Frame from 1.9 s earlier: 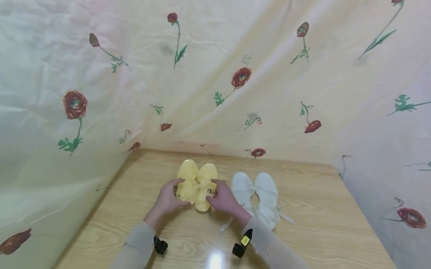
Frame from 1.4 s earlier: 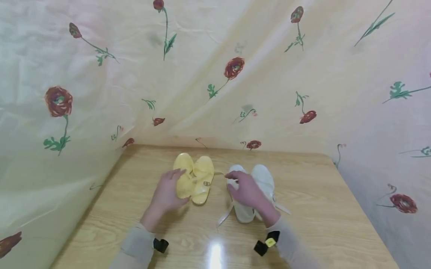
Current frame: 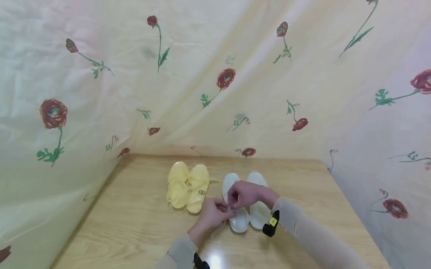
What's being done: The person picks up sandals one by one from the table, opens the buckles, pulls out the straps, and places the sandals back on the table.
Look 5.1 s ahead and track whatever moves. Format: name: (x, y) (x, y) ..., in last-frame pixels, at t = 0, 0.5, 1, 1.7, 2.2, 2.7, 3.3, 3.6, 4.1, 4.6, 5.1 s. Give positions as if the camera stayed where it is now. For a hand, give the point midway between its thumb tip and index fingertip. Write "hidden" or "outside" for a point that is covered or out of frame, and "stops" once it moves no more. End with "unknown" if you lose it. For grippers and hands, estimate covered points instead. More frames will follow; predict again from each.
white sandal: (235, 203) (223, 210) stops
left hand: (239, 212) (227, 215) stops
right hand: (238, 208) (227, 210) stops

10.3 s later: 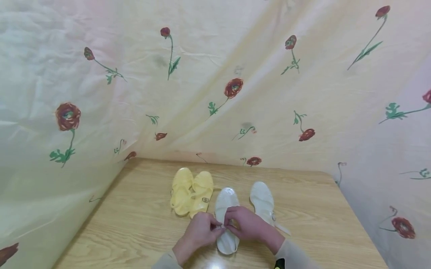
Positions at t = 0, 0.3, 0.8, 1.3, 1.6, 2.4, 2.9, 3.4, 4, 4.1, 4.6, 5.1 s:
left hand: (230, 227) (229, 227) (229, 227) (230, 226) (230, 226) (231, 227) (230, 227) (229, 227) (231, 227) (230, 227) (229, 227) (224, 213)
right hand: (233, 227) (231, 226) (237, 225) (230, 225) (232, 227) (231, 228) (233, 228) (232, 227) (229, 227) (230, 228) (231, 226) (224, 214)

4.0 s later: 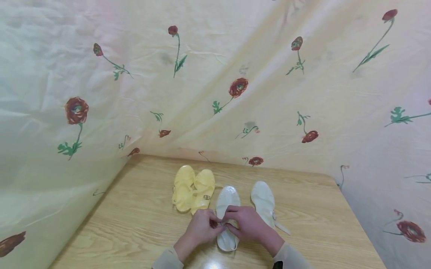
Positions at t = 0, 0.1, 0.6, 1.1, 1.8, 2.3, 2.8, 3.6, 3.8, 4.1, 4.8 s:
left hand: (231, 225) (231, 225) (230, 225) (226, 211) (209, 208) (210, 214) (232, 223) stops
right hand: (230, 225) (231, 226) (232, 224) (225, 212) (227, 208) (233, 223) (234, 224) (235, 224) (235, 223) (233, 222) (232, 220)

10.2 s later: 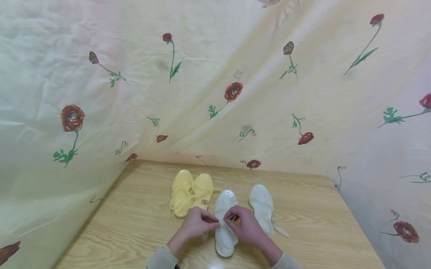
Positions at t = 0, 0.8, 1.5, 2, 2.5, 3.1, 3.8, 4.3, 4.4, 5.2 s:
white sandal: (226, 223) (226, 224) (225, 223) (225, 224) (225, 224) (226, 224) (226, 223) (226, 223) (226, 224) (225, 206)
left hand: (226, 224) (225, 224) (226, 224) (227, 225) (225, 224) (226, 225) (225, 224) (231, 229) (233, 234) (232, 219)
right hand: (231, 221) (227, 223) (226, 225) (228, 224) (230, 225) (235, 224) (243, 221) (237, 208) (238, 203) (266, 208)

